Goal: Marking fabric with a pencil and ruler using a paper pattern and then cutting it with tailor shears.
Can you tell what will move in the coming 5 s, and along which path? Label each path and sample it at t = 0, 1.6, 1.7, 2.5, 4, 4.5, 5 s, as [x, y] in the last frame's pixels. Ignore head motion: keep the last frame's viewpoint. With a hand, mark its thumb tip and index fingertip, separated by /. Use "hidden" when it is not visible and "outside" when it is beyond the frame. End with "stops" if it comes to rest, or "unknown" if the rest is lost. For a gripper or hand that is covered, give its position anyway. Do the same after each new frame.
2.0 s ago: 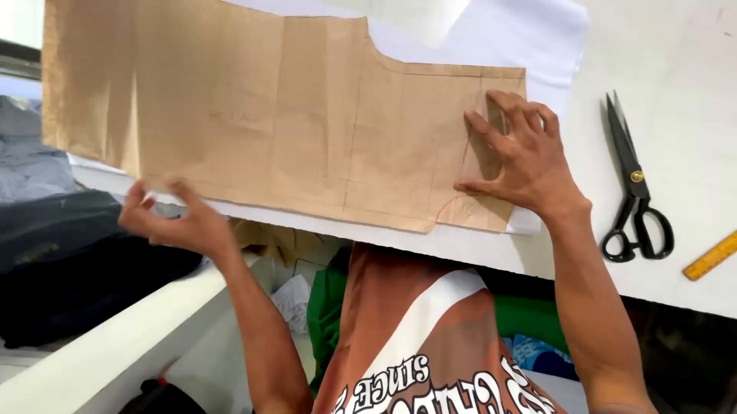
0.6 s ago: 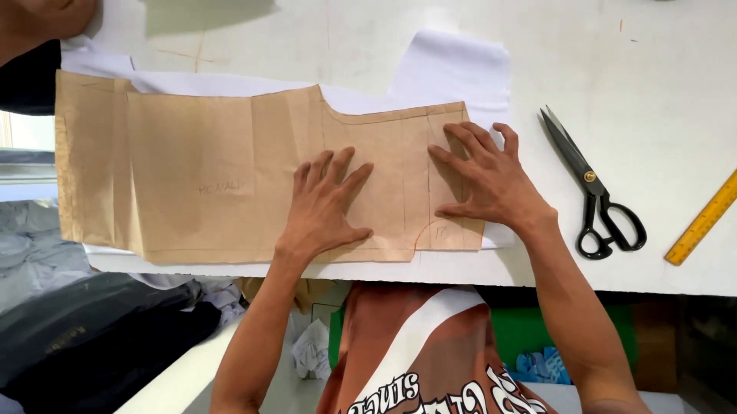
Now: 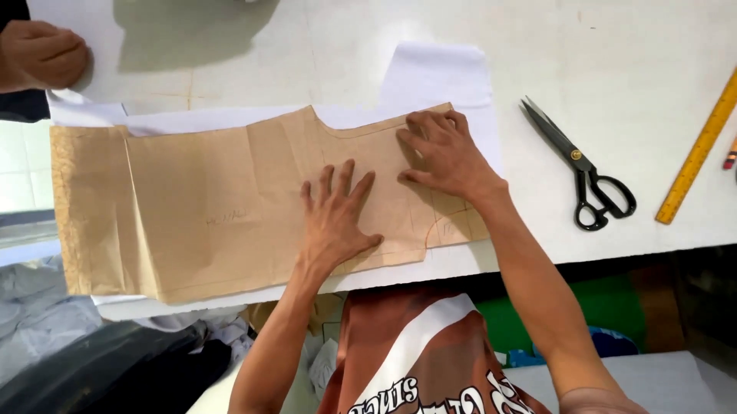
black tailor shears: [579, 161] [579, 161] [579, 161] [579, 161] [594, 150] [588, 147] [588, 147]
yellow ruler: [699, 149] [699, 149] [699, 149] [699, 149] [699, 149] [725, 108] [592, 168]
thin black ring weight: hidden hidden hidden [360, 193] [344, 197] [341, 193] [353, 185]
left hand: [378, 243]/[371, 176] [378, 244]/[358, 154] [378, 244]/[357, 154] [371, 238]/[347, 149] [414, 240]/[404, 162] [405, 224]/[396, 166] [387, 201]/[387, 149]
right hand: [402, 175]/[394, 136] [655, 140]/[702, 149] [655, 140]/[702, 149] [362, 224]/[360, 178] [586, 180]/[588, 169] [659, 177]/[679, 184] [564, 241]/[575, 245]

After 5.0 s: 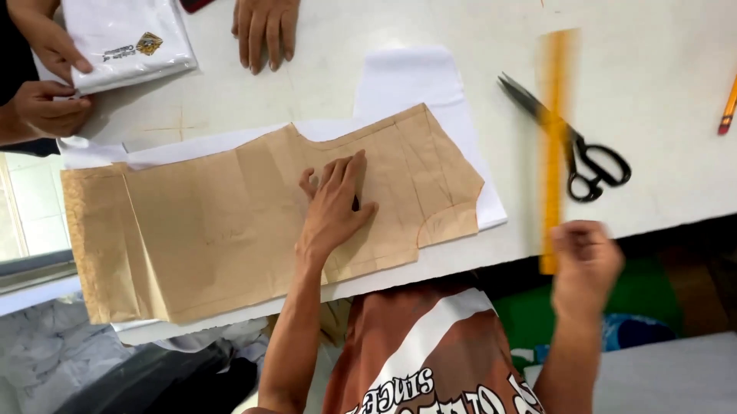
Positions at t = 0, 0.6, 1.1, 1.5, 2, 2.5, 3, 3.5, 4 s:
yellow ruler: [555, 152] [389, 215] [384, 194] stops
left hand: [369, 206]/[362, 155] [387, 223]/[373, 167] [380, 205]/[375, 165] [395, 221]/[376, 165] stops
right hand: [554, 228]/[565, 231] [406, 281]/[417, 276] [404, 282]/[411, 266] [406, 281]/[410, 266] [407, 283]/[410, 267] stops

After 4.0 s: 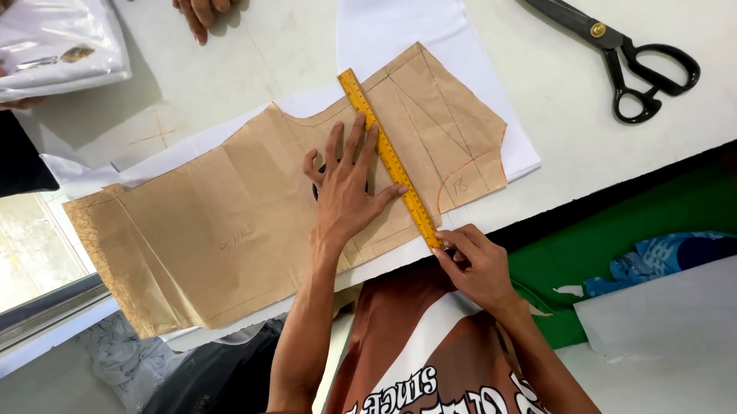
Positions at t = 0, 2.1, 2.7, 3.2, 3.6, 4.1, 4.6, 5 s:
orange pencil with red eraser: hidden outside [546, 170] [511, 145] [493, 115] [456, 115] [442, 123] [428, 121]
left hand: [411, 189]/[375, 130] [414, 213]/[375, 131] stops
right hand: [438, 250]/[435, 233] outside [589, 186]/[577, 180] [523, 142]/[508, 138] [479, 108]/[465, 105] [441, 114]/[442, 94] [427, 126]/[431, 111] [418, 116]/[421, 102]

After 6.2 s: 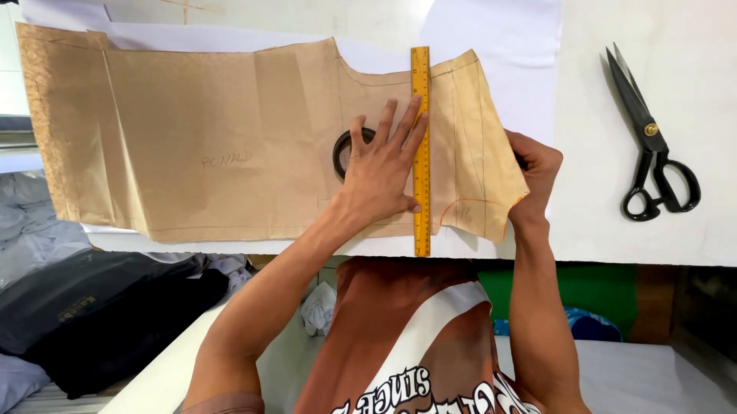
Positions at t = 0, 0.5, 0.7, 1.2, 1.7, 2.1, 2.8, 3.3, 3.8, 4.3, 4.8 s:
yellow ruler: [421, 152] [420, 150] [421, 148] [420, 148] [420, 153] [440, 154] [458, 151] [470, 152] [488, 157] [517, 161] [507, 146]
orange pencil with red eraser: [510, 181] [514, 212] [514, 236] [526, 294] [615, 296] [566, 286] [594, 256] [615, 238] [651, 231] [578, 235] [525, 239]
left hand: [417, 212]/[423, 116] [415, 212]/[422, 117] [417, 213]/[424, 117] [415, 212]/[422, 118] [414, 211]/[422, 117] [450, 208]/[440, 112] [476, 202]/[454, 109] [490, 207]/[464, 109] [491, 216]/[489, 116] [507, 198]/[502, 123] [395, 185]/[390, 173]
right hand: [483, 143]/[486, 143] [501, 190]/[512, 227] [504, 222]/[503, 234] [537, 307]/[528, 292] [591, 288]/[580, 306] [552, 283]/[552, 308] [578, 253]/[579, 264] [598, 238]/[602, 247] [634, 231]/[667, 260] [554, 238]/[573, 243] [498, 247]/[531, 255]

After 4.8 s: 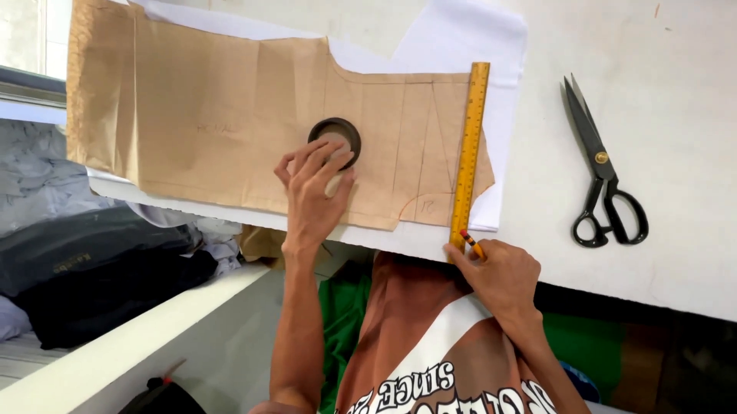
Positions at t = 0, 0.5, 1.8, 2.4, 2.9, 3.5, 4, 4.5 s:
yellow ruler: [469, 155] [514, 172] hidden hidden hidden hidden hidden hidden
orange pencil with red eraser: [474, 245] [550, 280] hidden hidden hidden hidden hidden hidden
left hand: [355, 170]/[352, 157] [414, 187]/[417, 155] [442, 243]/[443, 235] [442, 252]/[447, 242] [471, 270]/[477, 259] [519, 294]/[544, 262] [497, 308]/[525, 275] [541, 343]/[586, 306]
right hand: [447, 249]/[479, 263] [517, 262]/[521, 274] unknown

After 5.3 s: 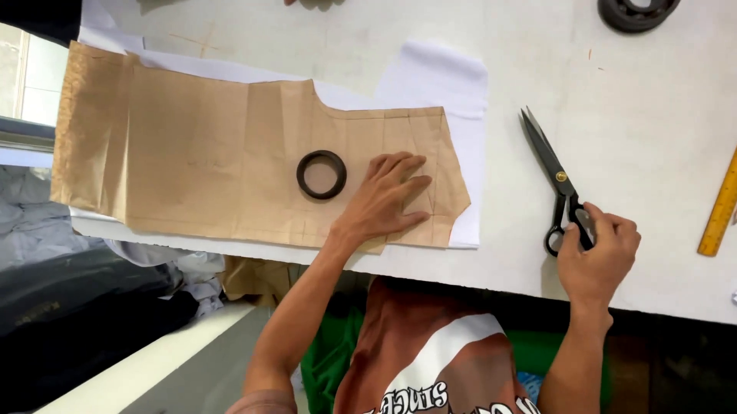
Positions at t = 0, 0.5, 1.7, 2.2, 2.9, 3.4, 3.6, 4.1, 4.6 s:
black tailor shears: [562, 181] [565, 181] [541, 244] [469, 304] [429, 321] [433, 313] [434, 310] [433, 305] [433, 303]
left hand: [427, 213]/[426, 184] [446, 237]/[446, 178] [422, 218]/[443, 180] [424, 233]/[445, 171] [423, 237]/[445, 171] [422, 237]/[446, 172] [421, 237]/[447, 172] [429, 235]/[448, 172] [427, 235]/[448, 173]
right hand: [576, 226]/[586, 204] [551, 246]/[573, 218] [518, 287]/[547, 255] [436, 343]/[470, 322] [403, 372]/[432, 347] [411, 366]/[437, 336] [411, 360]/[435, 333] [410, 354]/[436, 329] [407, 352]/[434, 326]

